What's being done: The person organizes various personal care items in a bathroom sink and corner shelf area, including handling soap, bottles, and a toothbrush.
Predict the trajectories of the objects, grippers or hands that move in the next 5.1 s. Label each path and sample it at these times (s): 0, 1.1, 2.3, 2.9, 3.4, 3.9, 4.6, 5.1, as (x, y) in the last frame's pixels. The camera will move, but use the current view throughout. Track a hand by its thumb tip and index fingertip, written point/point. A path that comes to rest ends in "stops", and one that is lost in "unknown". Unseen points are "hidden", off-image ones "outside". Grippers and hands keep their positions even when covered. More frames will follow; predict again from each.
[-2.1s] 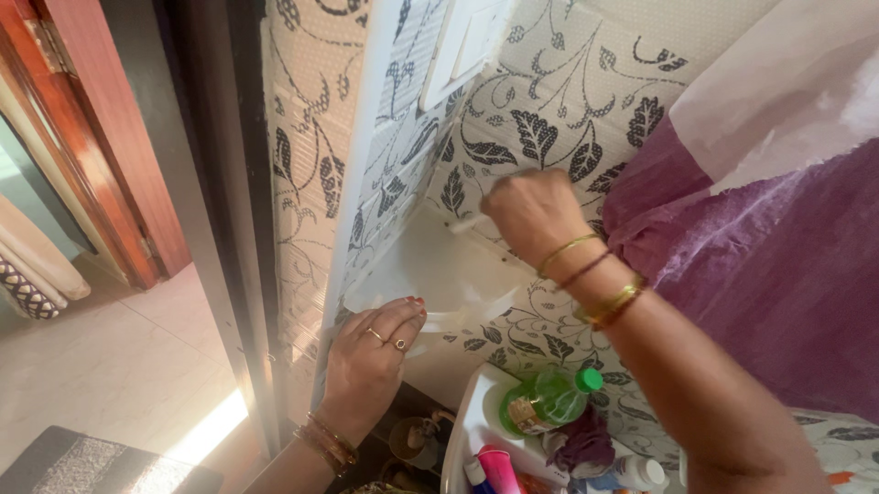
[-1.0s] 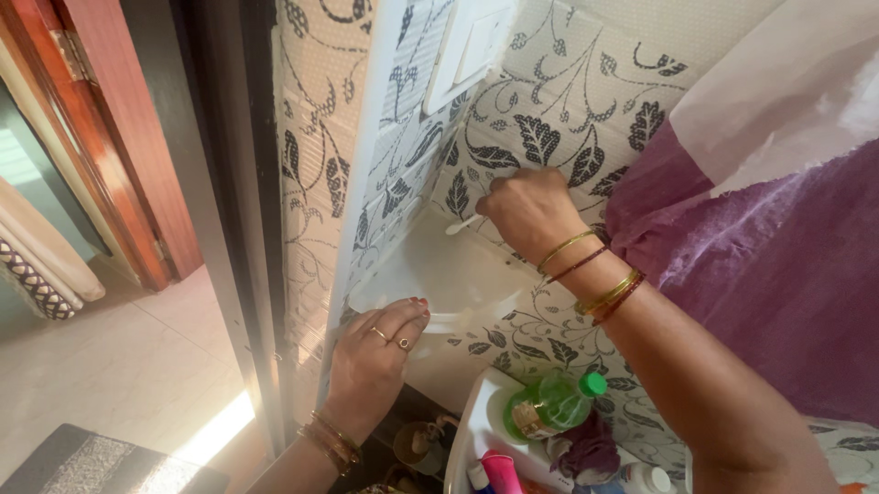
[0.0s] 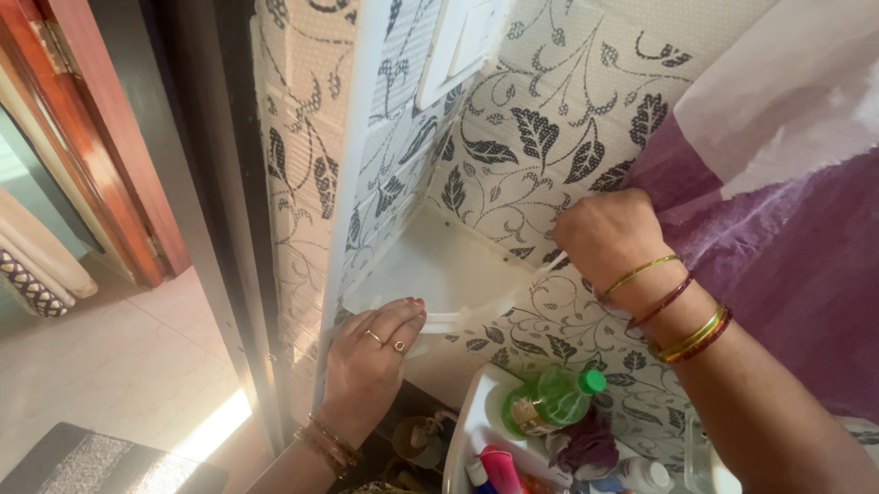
pink and white toothbrush: (562, 257) (535, 248) (485, 210) (466, 197) (459, 216) (463, 220) (419, 197) (428, 188)
left hand: (406, 330)/(423, 313) (405, 330)/(422, 316) (406, 331)/(424, 316) (407, 329)/(422, 314) (407, 328)/(421, 315) (406, 330)/(422, 315) (437, 363)/(455, 317) (434, 360)/(455, 321)
right hand: (594, 242)/(590, 249) (563, 241)/(550, 243) (505, 185)/(502, 192) (487, 185)/(475, 195) (485, 211)/(475, 216) (462, 205)/(445, 222) (411, 205)/(416, 204) (420, 188)/(430, 187)

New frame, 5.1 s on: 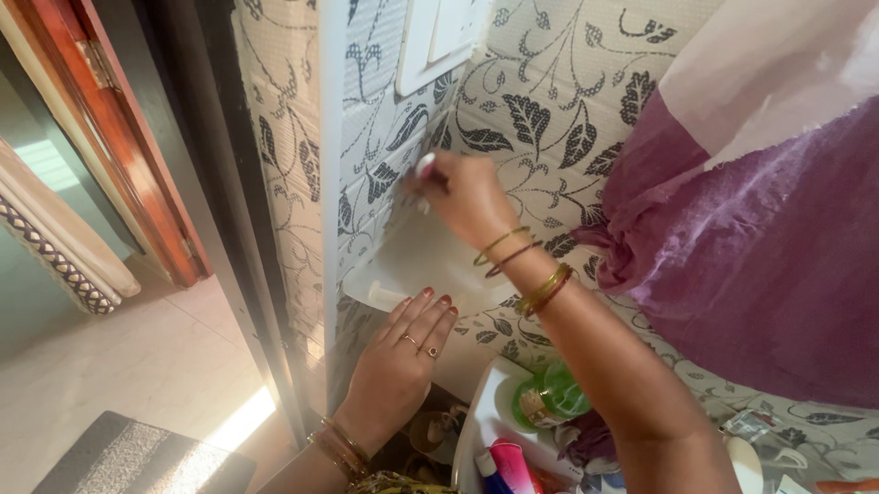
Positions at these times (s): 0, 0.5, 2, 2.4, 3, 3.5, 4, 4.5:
pink and white toothbrush: (423, 178) (431, 176) (377, 210) (392, 192) (404, 189) (418, 189) (427, 192) (331, 334)
right hand: (415, 179)/(426, 178) (420, 170)/(414, 168) (367, 217)/(382, 214) (376, 207)/(389, 205) (390, 195)/(396, 197) (419, 189)/(421, 194) (425, 188)/(420, 185) (340, 372)/(319, 366)

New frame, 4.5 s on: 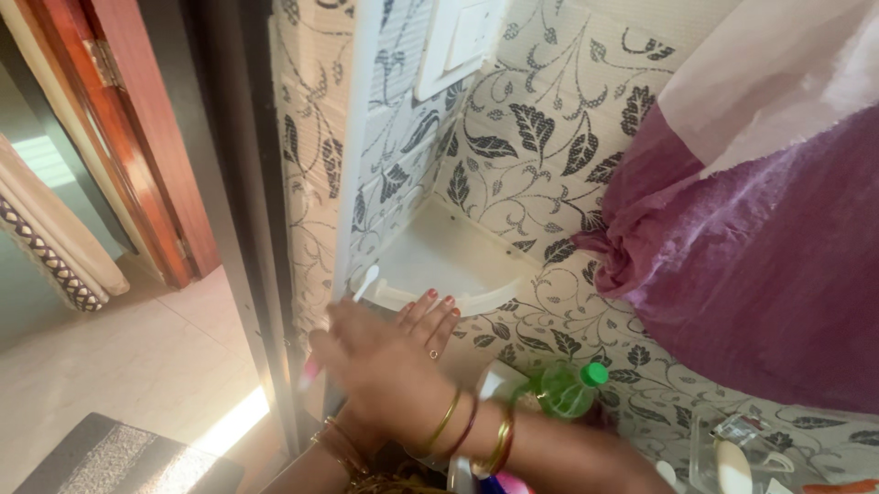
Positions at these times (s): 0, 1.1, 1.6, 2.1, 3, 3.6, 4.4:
pink and white toothbrush: (336, 327) (333, 325) (455, 249) (431, 239) (508, 322) (464, 320) (437, 321)
left hand: (436, 354)/(434, 305) (414, 358)/(427, 320) (405, 360)/(428, 328) (370, 325)/(380, 293) (365, 324)/(387, 290) stops
right hand: (345, 364)/(324, 357) (333, 353)/(316, 358) (479, 218)/(473, 222) (437, 210)/(439, 205) (536, 338)/(517, 316) (502, 341)/(471, 313) (481, 348)/(446, 310)

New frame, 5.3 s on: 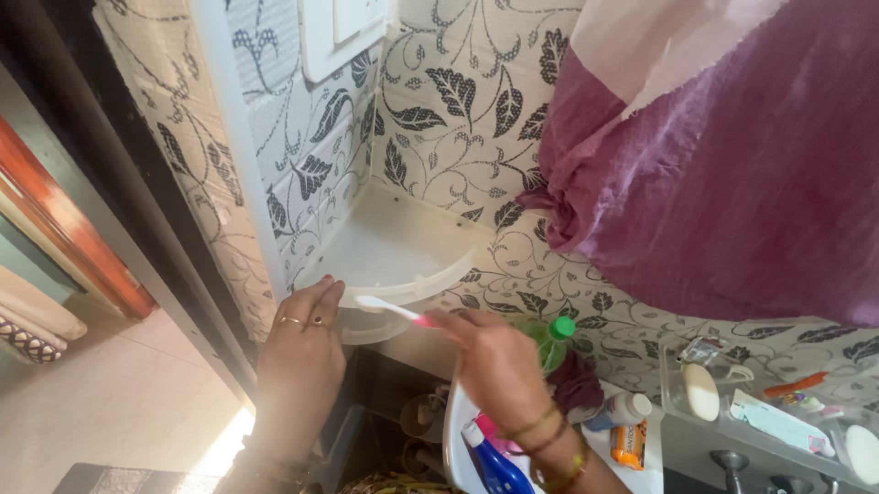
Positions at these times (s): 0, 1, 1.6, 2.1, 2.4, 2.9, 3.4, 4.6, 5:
pink and white toothbrush: (423, 320) (503, 297) (433, 332) (448, 300) (444, 297) (410, 327) (403, 332) (411, 335) (451, 304)
left hand: (328, 321)/(339, 286) (334, 313)/(339, 284) (334, 308)/(338, 280) (321, 313)/(336, 274) (317, 316)/(332, 275) (313, 319)/(331, 276) (312, 319)/(329, 277) (311, 330)/(325, 280) (311, 332)/(322, 281)
right hand: (463, 343)/(430, 310) (532, 309)/(511, 290) (431, 368)/(444, 331) (439, 325)/(447, 309) (431, 325)/(440, 314) (398, 365)/(419, 333) (386, 378)/(409, 338) (402, 383)/(419, 341) (443, 334)/(451, 309)

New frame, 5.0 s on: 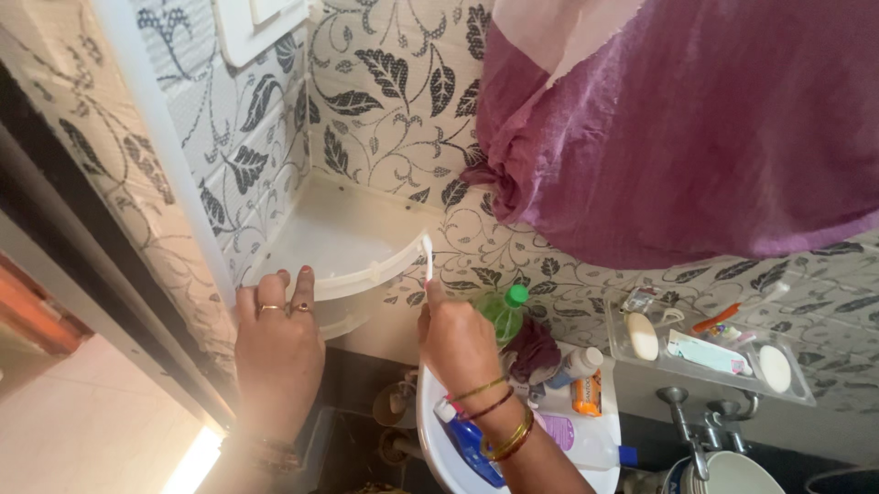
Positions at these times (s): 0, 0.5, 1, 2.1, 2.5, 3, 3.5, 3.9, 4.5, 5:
pink and white toothbrush: (430, 279) (416, 298) (407, 311) (400, 314) (424, 292) (435, 281) (425, 294) (403, 319) (478, 240) (435, 221)
right hand: (426, 307)/(431, 284) (419, 335)/(419, 309) (411, 347)/(409, 321) (414, 362)/(411, 319) (424, 327)/(428, 305) (435, 309)/(438, 288) (425, 328)/(428, 301) (407, 359)/(409, 325) (494, 263)/(484, 242) (482, 238)/(445, 220)

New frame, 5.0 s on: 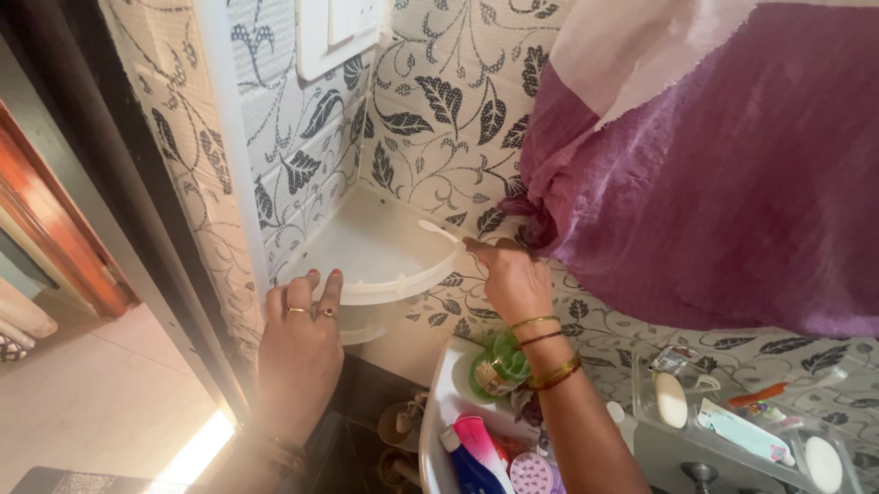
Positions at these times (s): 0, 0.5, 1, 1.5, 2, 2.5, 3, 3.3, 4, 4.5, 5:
pink and white toothbrush: (459, 242) (487, 257) (474, 247) (409, 271) (374, 278) (368, 279) (353, 273) (360, 257) (373, 228) (373, 237) (414, 222)
left hand: (322, 323)/(333, 274) (321, 323)/(334, 275) (321, 327)/(336, 276) (322, 328)/(333, 277) (320, 338)/(325, 288) stops
right hand: (502, 264)/(469, 242) (516, 272)/(490, 257) (503, 254)/(477, 248) (455, 260)/(414, 262) (432, 285)/(381, 269) (409, 300)/(378, 279) (381, 297)/(374, 279) (379, 279)/(372, 273) (389, 239)/(382, 238) (390, 253)/(377, 249) (431, 233)/(417, 224)

